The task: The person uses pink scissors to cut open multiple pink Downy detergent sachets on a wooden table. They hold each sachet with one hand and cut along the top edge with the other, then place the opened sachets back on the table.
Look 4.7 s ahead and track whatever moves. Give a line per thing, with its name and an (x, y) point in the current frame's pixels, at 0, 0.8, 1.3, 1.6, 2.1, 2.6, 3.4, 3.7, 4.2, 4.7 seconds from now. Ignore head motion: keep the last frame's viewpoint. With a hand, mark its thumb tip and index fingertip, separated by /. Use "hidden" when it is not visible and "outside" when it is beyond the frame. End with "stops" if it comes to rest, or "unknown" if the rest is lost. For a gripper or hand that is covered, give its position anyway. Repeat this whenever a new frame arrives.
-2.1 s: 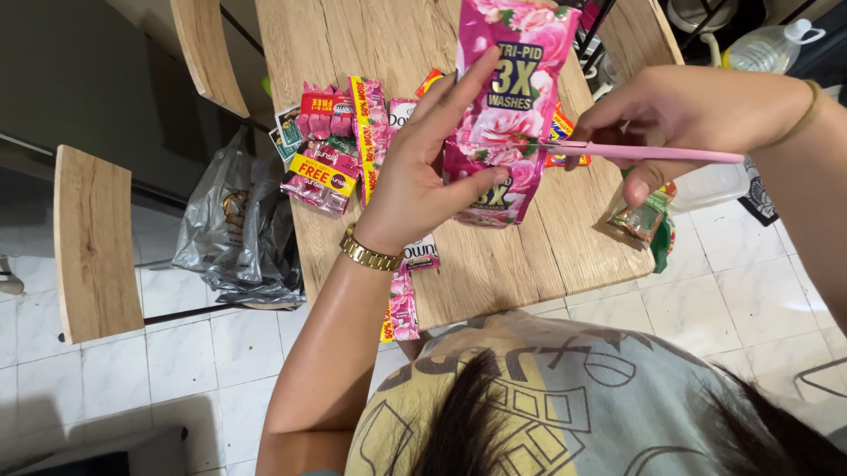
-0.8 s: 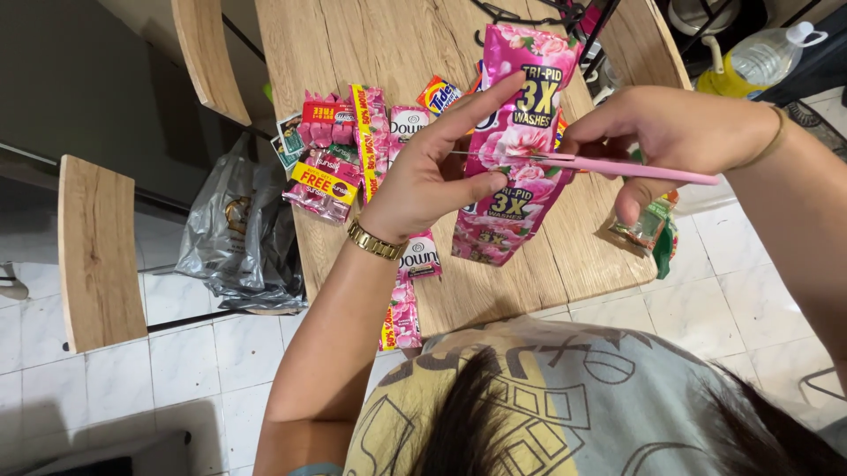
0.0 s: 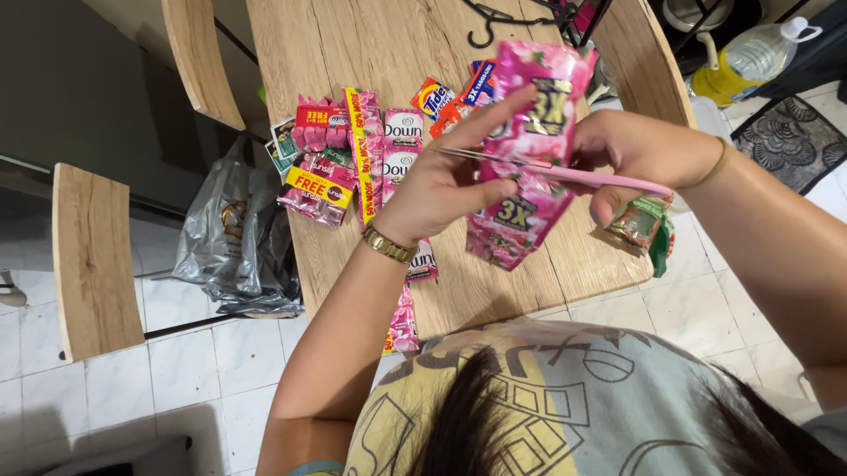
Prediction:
pink scissors: (562, 173) (598, 39) (546, 96) (547, 29) (618, 149) (616, 153) (611, 149) (602, 156) (583, 160) (575, 175)
pink floral Tri-Pid 3X sachet strip: (527, 156) (511, 132) (469, 155) (488, 136) (458, 137) (467, 142) (465, 149) (473, 155) (491, 153) (513, 161)
left hand: (516, 194)/(524, 106) (506, 170)/(483, 57) (464, 137)/(413, 48) (473, 174)/(465, 108) (468, 183)/(447, 72) (479, 197)/(453, 86) (476, 204)/(453, 92) (481, 202)/(466, 77) (495, 206)/(484, 92) (489, 217)/(499, 108)
right hand: (597, 229)/(547, 188) (542, 87)/(563, 48) (499, 144)/(526, 107) (496, 81)/(523, 42) (623, 208)/(594, 164) (625, 217)/(581, 170) (625, 210)/(573, 162) (617, 215)/(565, 169) (606, 217)/(594, 174) (611, 234)/(563, 185)

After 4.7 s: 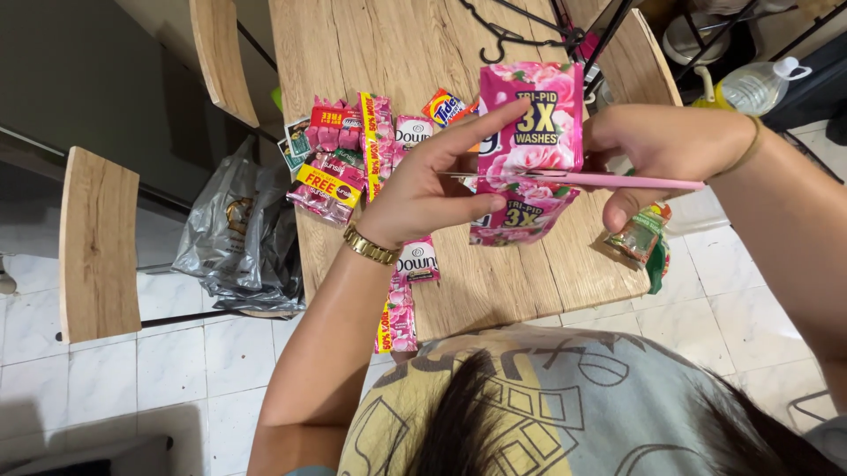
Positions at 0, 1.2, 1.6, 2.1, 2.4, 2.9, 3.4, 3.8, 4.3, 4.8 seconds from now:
pink scissors: (582, 178) (606, 149) (582, 38) (647, 164) (640, 164) (633, 164) (616, 171) (608, 174) (601, 182) (580, 183)
pink floral Tri-Pid 3X sachet strip: (527, 159) (499, 176) (520, 148) (480, 129) (497, 133) (500, 137) (516, 142) (515, 145) (523, 153) (532, 168)
left hand: (501, 211)/(517, 108) (490, 170)/(474, 101) (507, 184)/(495, 124) (489, 177)/(483, 82) (499, 185)/(498, 82) (500, 189)/(497, 86) (511, 193)/(512, 98) (519, 198)/(522, 99) (523, 212)/(532, 112) (537, 203)/(544, 116)
right hand: (615, 233)/(569, 189) (586, 198)/(582, 171) (533, 90)/(552, 59) (648, 219)/(612, 177) (645, 226)/(596, 171) (637, 223)/(595, 178) (630, 234)/(580, 177) (616, 233)/(577, 176) (621, 246)/(568, 192) (599, 236)/(576, 200)

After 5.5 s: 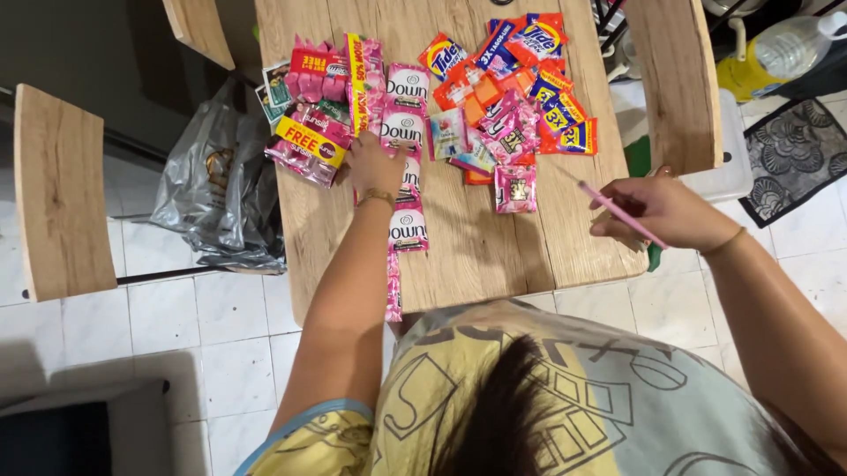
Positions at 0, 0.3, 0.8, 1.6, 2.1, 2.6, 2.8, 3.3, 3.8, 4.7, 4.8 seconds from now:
pink scissors: (609, 206) (595, 212) (507, 108) (590, 190) (586, 180) (582, 173) (578, 172) (557, 178) (547, 184) (563, 173) (579, 171)
pink and white Downy sachet strip: (405, 159) (407, 165) (429, 166) (366, 132) (397, 159) (404, 155) (405, 157) (407, 168) (408, 190) (436, 211) (441, 200)
left hand: (405, 145)/(370, 138) (416, 163)/(378, 137) (416, 187)/(416, 135) (390, 170)/(360, 41) (433, 173)/(405, 35) (437, 167)/(414, 29) (439, 170)/(416, 31) (447, 176)/(427, 39) (440, 197)/(452, 65) (460, 146)/(436, 14) (454, 136)/(422, 12)
right hand: (596, 232)/(598, 218) (584, 239)/(594, 220) (467, 118)/(467, 128) (580, 234)/(557, 172) (573, 251)/(556, 189) (575, 237)/(542, 183) (574, 233)/(557, 182) (548, 247)/(538, 179) (553, 255)/(541, 193) (567, 226)/(566, 167) (576, 231)/(564, 182)

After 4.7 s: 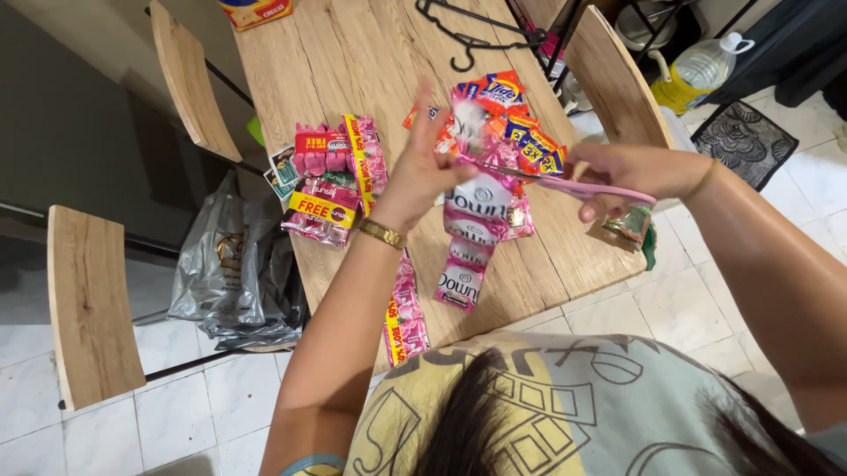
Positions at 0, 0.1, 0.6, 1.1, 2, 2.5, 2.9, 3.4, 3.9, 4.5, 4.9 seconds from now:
pink scissors: (562, 184) (575, 180) (570, 53) (613, 171) (608, 174) (612, 175) (604, 179) (593, 185) (573, 196) (566, 199) (553, 187)
pink and white Downy sachet strip: (472, 227) (473, 220) (496, 160) (462, 151) (479, 164) (484, 166) (500, 169) (509, 177) (525, 184) (532, 195) (506, 225)
left hand: (475, 176)/(437, 80) (467, 169)/(423, 80) (486, 187)/(484, 133) (471, 176)/(456, 70) (481, 189)/(470, 87) (483, 191)/(470, 90) (501, 197)/(489, 91) (496, 203)/(505, 96) (511, 217)/(525, 120) (521, 218)/(545, 125) (505, 204)/(508, 118)
right hand: (578, 227)/(563, 180) (587, 230)/(564, 193) (525, 102)/(555, 51) (620, 220)/(582, 175) (611, 231)/(569, 180) (617, 232)/(570, 179) (611, 229)/(570, 185) (608, 238)/(576, 199) (609, 253)/(551, 204) (598, 260)/(524, 201) (571, 241)/(521, 176)

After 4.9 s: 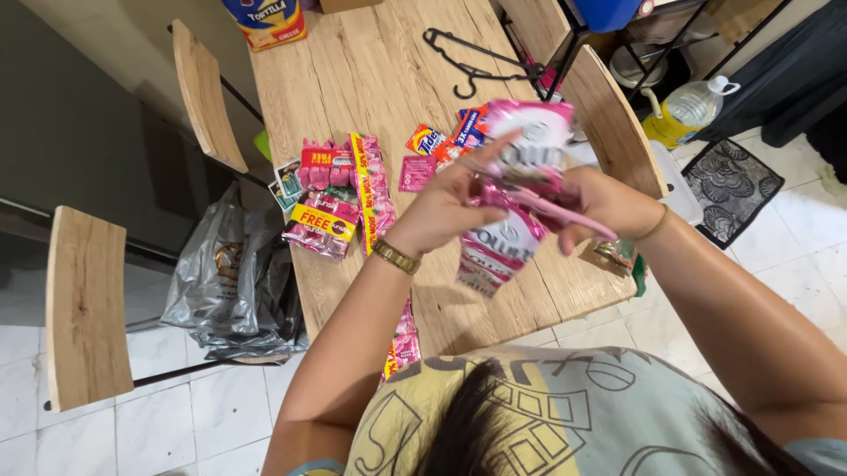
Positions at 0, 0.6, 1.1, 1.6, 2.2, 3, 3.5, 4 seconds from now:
pink scissors: (545, 206) (521, 91) (596, 145) (573, 174) (567, 176) (566, 189) (559, 196) (541, 206)
pink and white Downy sachet strip: (500, 241) (468, 153) (434, 162) (452, 172) (456, 168) (474, 183) (492, 206) (506, 208)
left hand: (500, 220)/(504, 140) (463, 170)/(410, 111) (447, 180)/(426, 99) (460, 199)/(447, 111) (464, 203)/(450, 114) (466, 216)/(473, 131) (490, 228)/(499, 136) (504, 227)/(517, 148)
right hand: (562, 257)/(515, 195) (484, 141)/(499, 94) (581, 149)/(558, 153) (573, 231)/(527, 183) (577, 226)/(545, 188) (580, 238)/(543, 201) (580, 247)/(547, 209) (568, 262)/(541, 222)

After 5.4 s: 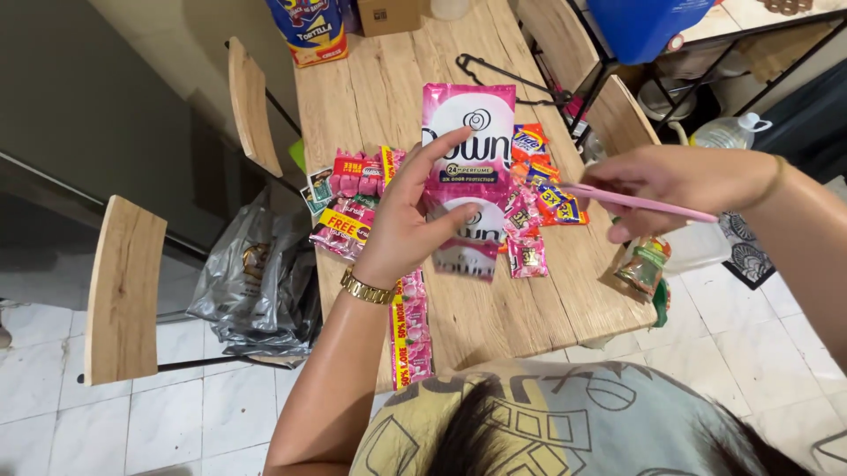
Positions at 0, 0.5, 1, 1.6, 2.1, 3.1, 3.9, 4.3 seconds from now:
pink scissors: (615, 198) (600, 204) (596, 204) (586, 215) (570, 223) (581, 200) (624, 198) (613, 197)
pink and white Downy sachet strip: (467, 182) (481, 191) (485, 192) (499, 202) (520, 220) (489, 226) (478, 162) (502, 177)
left hand: (480, 212)/(470, 133) (488, 220)/(482, 139) (493, 220)/(486, 139) (491, 236)/(505, 153) (510, 239)/(529, 161) (489, 213)/(471, 146) (492, 204)/(476, 121) (506, 215)/(501, 133)
right hand: (603, 248)/(589, 213) (585, 259)/(574, 221) (591, 252)/(582, 216) (592, 260)/(582, 233) (580, 272)/(541, 227) (567, 237)/(569, 215) (625, 241)/(608, 210) (613, 246)/(586, 209)

